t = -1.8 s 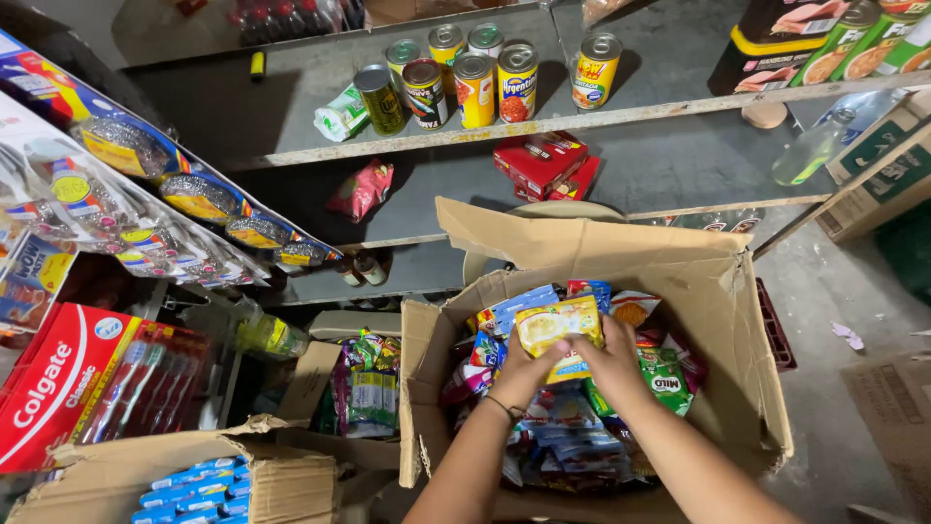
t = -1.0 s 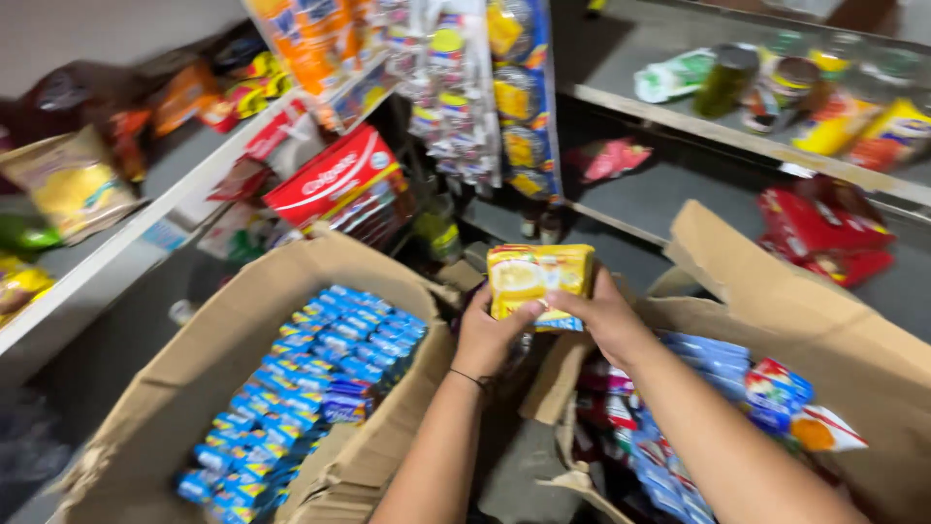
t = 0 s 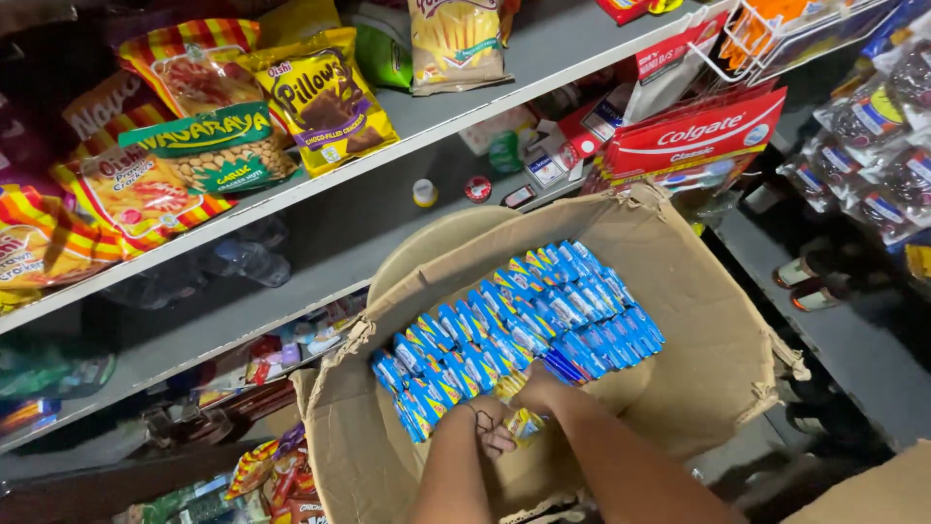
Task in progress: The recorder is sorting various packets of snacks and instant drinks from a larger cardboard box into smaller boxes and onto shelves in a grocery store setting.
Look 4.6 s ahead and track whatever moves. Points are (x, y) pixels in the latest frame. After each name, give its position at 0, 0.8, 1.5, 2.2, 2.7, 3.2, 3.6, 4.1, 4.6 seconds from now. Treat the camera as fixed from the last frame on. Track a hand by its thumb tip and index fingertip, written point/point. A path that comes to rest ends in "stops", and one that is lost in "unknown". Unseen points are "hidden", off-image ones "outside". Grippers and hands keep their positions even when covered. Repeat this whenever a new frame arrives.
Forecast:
bundle of yellow coffee sachets: (515, 403) (530, 415) (526, 403) (526, 396) (515, 393) (522, 405) (522, 405) hidden hidden
left hand: (515, 399)/(518, 421) (517, 408)/(520, 416) (526, 410)/(518, 404) (526, 402)/(520, 394) (512, 397)/(505, 391) (549, 343)/(543, 345) (930, 471)/outside outside outside
right hand: (512, 409)/(532, 376) (562, 405)/(570, 400) (557, 461)/(580, 465) unknown

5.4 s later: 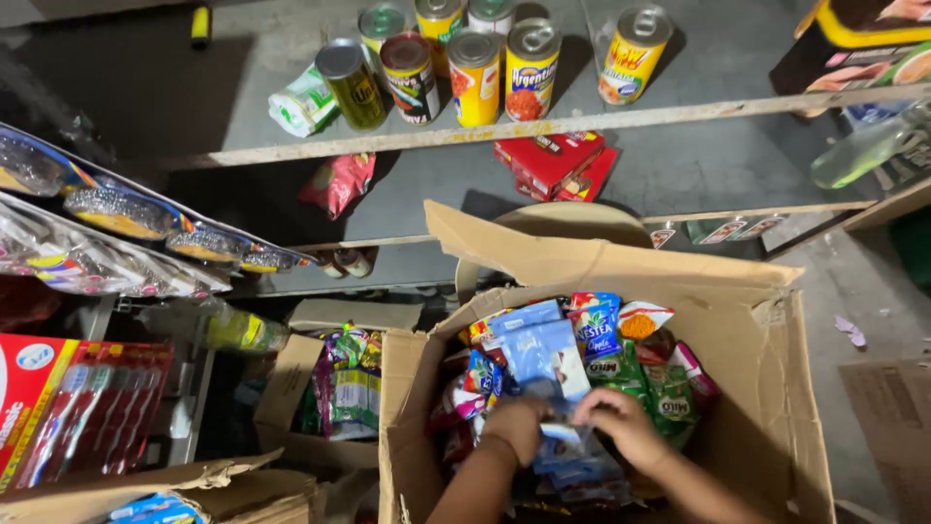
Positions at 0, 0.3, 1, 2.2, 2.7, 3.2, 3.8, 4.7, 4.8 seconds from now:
light blue Nescafe sachet strip: (544, 371) (568, 408) (560, 479) (597, 477) (582, 441) (574, 461) (589, 424) (613, 440) (626, 438)
left hand: (539, 433)/(554, 418) (592, 513)/(613, 508) (537, 425)/(540, 400) (578, 462)/(567, 421) (491, 388)/(531, 390) (547, 424)/(528, 381) (513, 401)/(533, 381) (577, 390)/(529, 311) (571, 382)/(523, 312)
right hand: (585, 408)/(583, 409) (584, 400)/(572, 399) outside/(581, 521) (617, 406)/(597, 397) (615, 377)/(604, 350) (591, 409)/(581, 386) (612, 395)/(604, 371) (622, 430)/(618, 368) (634, 428)/(624, 371)

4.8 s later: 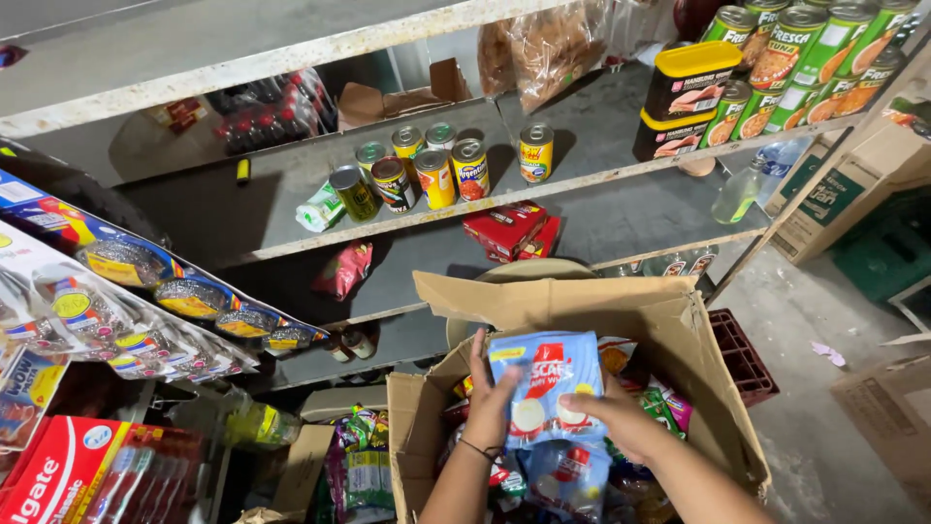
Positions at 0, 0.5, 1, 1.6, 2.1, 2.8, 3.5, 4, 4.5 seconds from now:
light blue Nescafe sachet strip: (545, 390) (580, 365) (566, 403) (592, 366) (576, 388) (573, 390) (574, 406) (486, 402) outside
left hand: (518, 374)/(482, 332) (524, 405)/(537, 400) (541, 392)/(521, 348) (555, 437)/(560, 429) (519, 383)/(555, 387) (539, 409)/(518, 364) (547, 411)/(513, 378) (467, 427)/(440, 388) outside
right hand: (566, 400)/(562, 368) (610, 374)/(591, 358) (594, 404)/(604, 360) (624, 356)/(610, 340) (605, 387)/(599, 360) (609, 380)/(578, 381) (598, 400)/(582, 393) (500, 399)/(491, 358) outside/(148, 523)

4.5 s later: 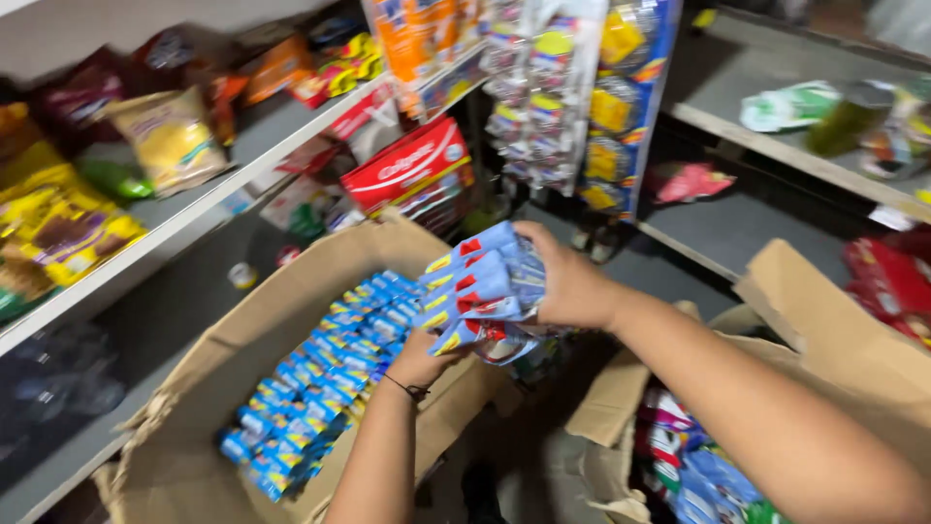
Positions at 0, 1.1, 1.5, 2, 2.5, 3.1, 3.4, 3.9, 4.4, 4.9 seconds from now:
light blue Nescafe sachet strip: (483, 291) (453, 388) (456, 387) (467, 369) (463, 366) (457, 326) (457, 326) hidden hidden hidden
light blue Nescafe sachet strip: (713, 488) (713, 488) (713, 488) (713, 488) (713, 488) (713, 488) (713, 488) (680, 519) (679, 515) outside
left hand: (478, 349)/(475, 308) (431, 380)/(458, 395) (438, 370)/(459, 382) (452, 367)/(465, 384) (443, 360)/(455, 379) (569, 302)/(583, 297) (682, 391)/(692, 394) (682, 485)/(688, 481) (668, 472)/(676, 466) (747, 491)/(765, 492)
right hand: (509, 321)/(517, 227) (447, 368)/(427, 365) (453, 364)/(444, 362) (494, 370)/(496, 374) (470, 337)/(462, 331) (653, 321)/(644, 313) (774, 439)/(766, 431) outside/(692, 523) outside/(700, 520) (761, 521)/(796, 514)

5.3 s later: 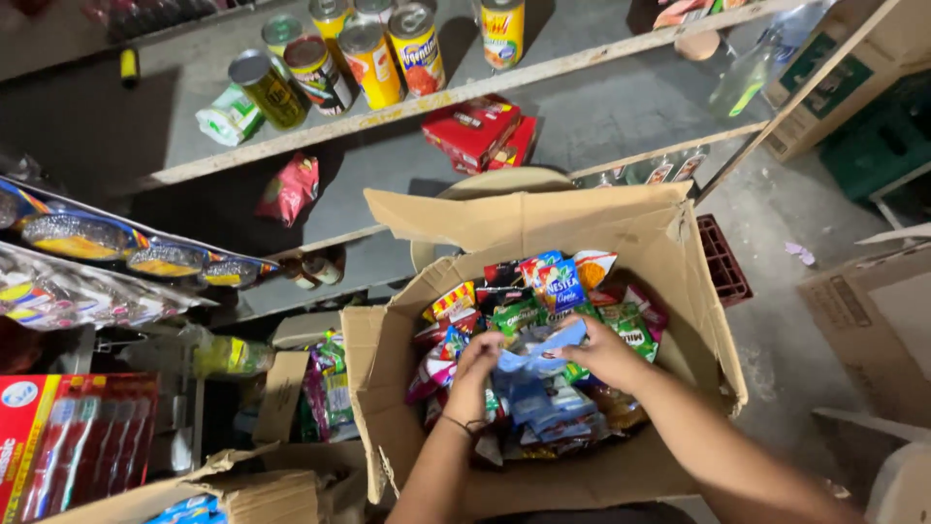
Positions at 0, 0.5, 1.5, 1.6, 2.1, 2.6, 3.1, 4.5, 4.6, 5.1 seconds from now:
light blue Nescafe sachet strip: (541, 376) (534, 377) (530, 306) (531, 309) (532, 288) (526, 314) (520, 304) (523, 305) (530, 293) (530, 284)
left hand: (497, 350)/(505, 338) (506, 356)/(503, 347) (517, 311)/(507, 295) (512, 311)/(508, 297) (499, 333)/(497, 329) (508, 314)/(494, 293) (457, 318)/(492, 302) (485, 308)/(469, 271) (485, 322)/(477, 283) (473, 303)/(490, 291)
right hand: (556, 353)/(558, 338) (583, 332)/(571, 320) (544, 259)/(558, 236) (549, 266)/(577, 239) (556, 233)/(543, 233) (543, 296)/(541, 278) (540, 287)/(538, 282) (543, 306)/(542, 273) (547, 295)/(553, 256) (560, 279)/(558, 235)

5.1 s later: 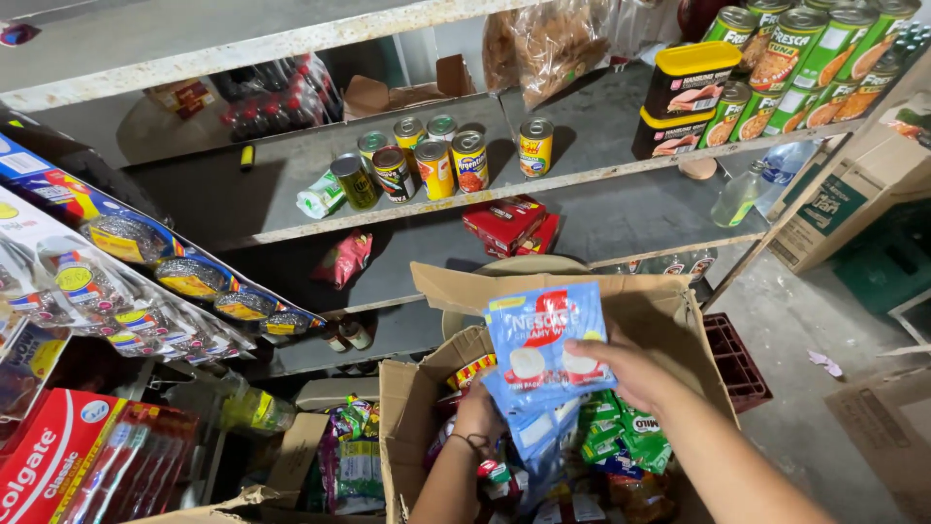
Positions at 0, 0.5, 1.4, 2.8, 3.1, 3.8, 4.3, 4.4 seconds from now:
light blue Nescafe sachet strip: (547, 354) (546, 372) (566, 342) (553, 376) (529, 379) (300, 511) outside outside
left hand: (496, 372)/(511, 364) (503, 357)/(514, 346) (540, 410)/(540, 408) (523, 384)/(503, 351) (498, 392)/(486, 358) outside/(263, 513) outside outside
right hand: (571, 345)/(571, 313) (565, 368)/(575, 330) (597, 320)/(577, 310) (582, 373)/(586, 348) (567, 367)/(542, 366) (307, 493)/(303, 438) outside outside

